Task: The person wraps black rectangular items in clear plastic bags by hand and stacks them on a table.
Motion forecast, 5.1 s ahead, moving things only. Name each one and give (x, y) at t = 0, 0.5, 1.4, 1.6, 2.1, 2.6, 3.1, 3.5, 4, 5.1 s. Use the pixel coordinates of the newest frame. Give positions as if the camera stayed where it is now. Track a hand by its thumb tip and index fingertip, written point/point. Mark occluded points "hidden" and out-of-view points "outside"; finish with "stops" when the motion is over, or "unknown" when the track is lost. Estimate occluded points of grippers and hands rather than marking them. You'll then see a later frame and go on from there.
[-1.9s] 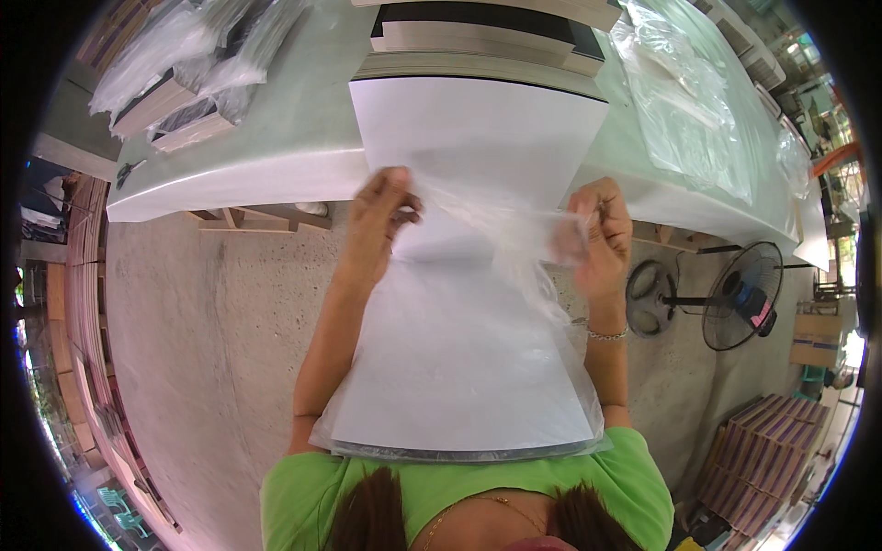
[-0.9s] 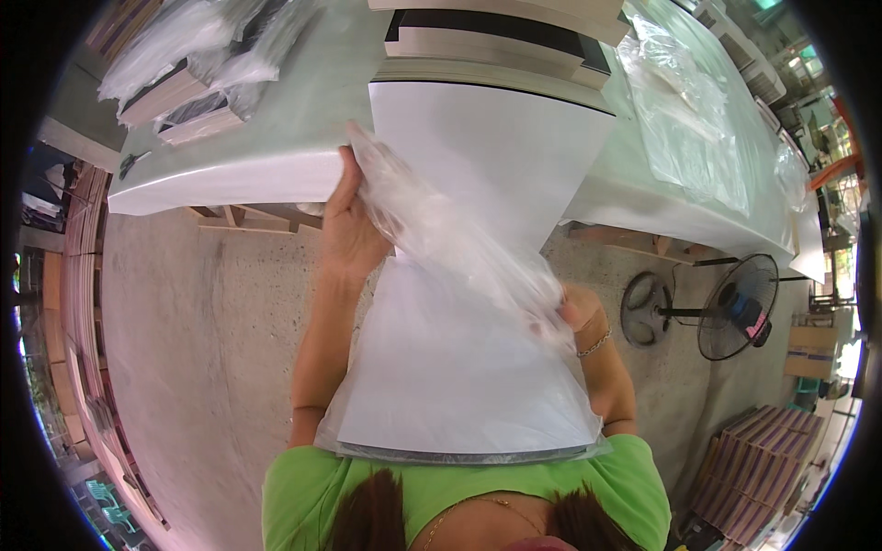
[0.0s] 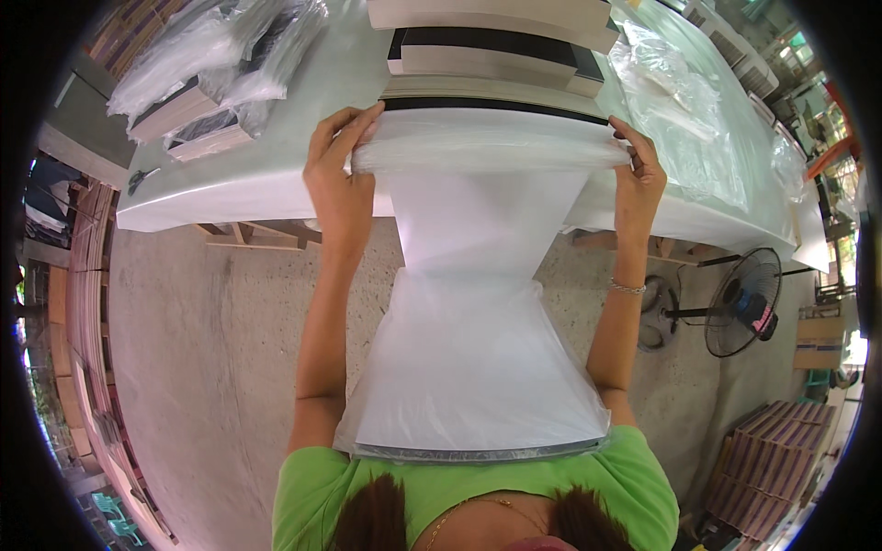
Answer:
clear plastic bag: (489, 142) (496, 217) (483, 372) (482, 372) (479, 379) stops
black and white rectangular board: (485, 186) (497, 245) (477, 375) stops
clear plastic bag: hidden hidden (689, 134) (689, 134) (694, 134) (694, 128) (639, 189) (547, 243) (533, 237) (523, 256)
left hand: (355, 167)/(376, 100) (351, 220)/(381, 186) (403, 262)/(401, 258) (392, 262)/(400, 262) (344, 262)/(355, 256) (322, 251)/(328, 241) (552, 231)/(553, 155) (413, 214)/(439, 216) (439, 248)/(449, 252) (399, 230)/(410, 234)
right hand: (617, 163)/(618, 124) (641, 226)/(631, 200) (656, 193)/(657, 189) (663, 150)/(668, 147) (663, 141)/(668, 147) (669, 126)/(674, 126) (608, 174)/(598, 169) (679, 159)/(663, 151) (648, 199)/(644, 192) (625, 251)/(620, 241)

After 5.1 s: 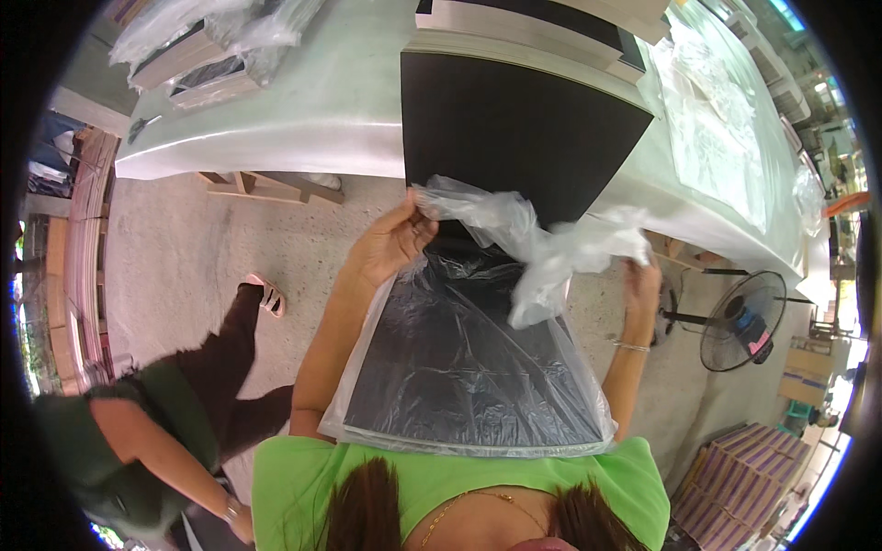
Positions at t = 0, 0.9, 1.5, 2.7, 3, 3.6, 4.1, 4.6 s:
clear plastic bag: (537, 241) (535, 261) (527, 261) (521, 254) (521, 253) (513, 265) (514, 231) (543, 176)
left hand: (407, 196)/(418, 202) (495, 228)/(497, 234) (491, 227)/(497, 235) (487, 229)/(482, 204) (485, 222)/(480, 201) (494, 235)/(487, 208) (483, 222)/(467, 189) (465, 278)/(456, 192)
right hand: (639, 249)/(635, 238) (531, 239)/(519, 209) (528, 243)/(517, 229) (536, 222)/(526, 212) (534, 225)/(522, 212) (510, 237)/(501, 227) (543, 205)/(539, 195) (639, 103)/(660, 60)

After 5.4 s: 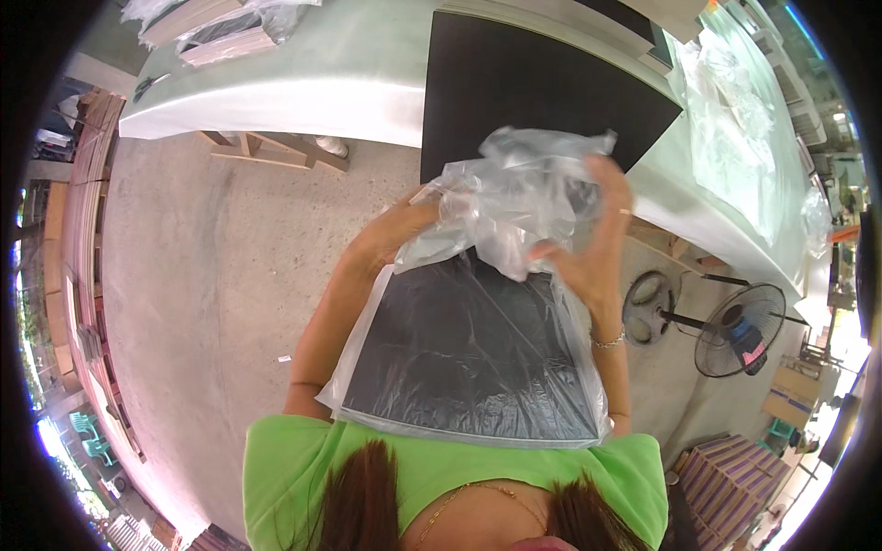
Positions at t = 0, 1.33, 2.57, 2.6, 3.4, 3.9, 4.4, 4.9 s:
clear plastic bag: (517, 200) (543, 224) (503, 215) (503, 215) (509, 211) (505, 222) (572, 238) (531, 256)
left hand: (460, 199)/(469, 187) (442, 205)/(449, 211) (467, 211)/(467, 217) (469, 217)/(465, 220) (478, 249)/(467, 247) (463, 212)/(476, 228) (404, 191)/(419, 197) (489, 251)/(488, 249)
right hand: (545, 237)/(593, 169) (723, 257)/(722, 237) (512, 226)/(522, 219) (512, 226)/(523, 219) (480, 253)/(496, 224) (538, 224)/(534, 212) (718, 320)/(715, 313) (579, 256)/(600, 234)

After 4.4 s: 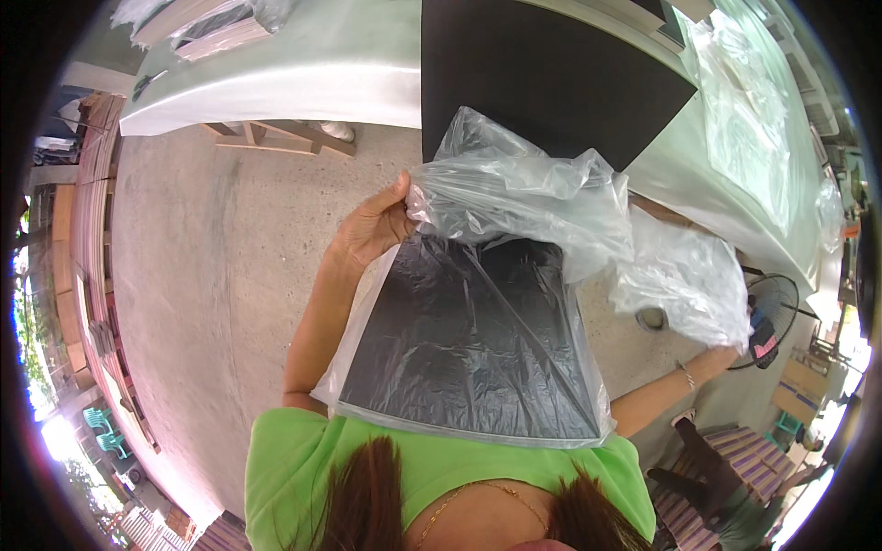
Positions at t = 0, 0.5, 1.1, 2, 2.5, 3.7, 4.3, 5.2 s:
clear plastic bag: (579, 220) (534, 241) (504, 236) (583, 249) (519, 237) (552, 281) (553, 264) (534, 239)
left hand: (399, 177)/(416, 182) (489, 237)/(488, 234) (428, 193)/(432, 221) (421, 184)/(435, 190) (497, 218)/(489, 218) (487, 181)/(512, 215) (401, 225)/(459, 235) (417, 209)/(446, 196)
right hand: (730, 306)/(728, 299) (585, 241)/(607, 217) (531, 272)/(538, 258) (732, 307)/(723, 291) (546, 232)/(566, 217) (632, 326)/(605, 315) (647, 291)/(621, 267) (621, 271)/(602, 228)

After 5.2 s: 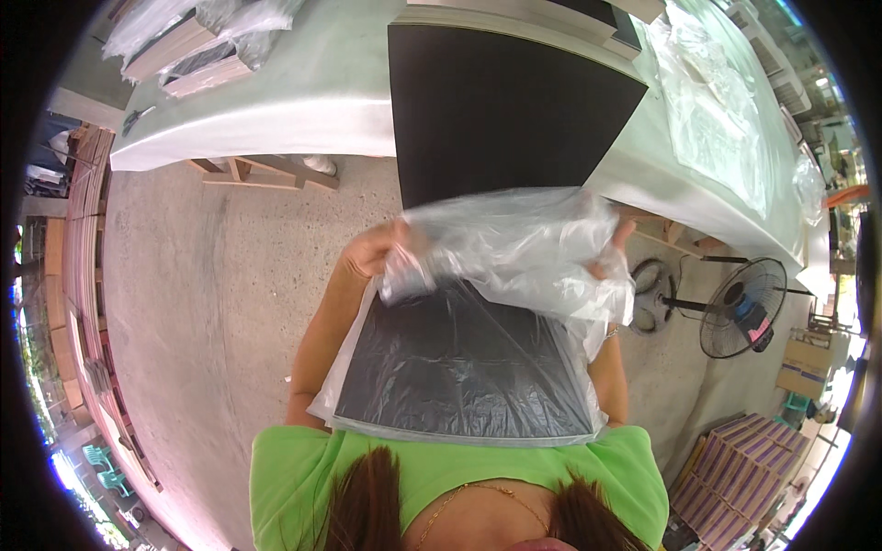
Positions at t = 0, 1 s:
clear plastic bag: (513, 251) (548, 150)
left hand: (402, 231)/(429, 218) (358, 79)/(388, 22)
right hand: (597, 272)/(576, 235) (658, 149)/(686, 104)

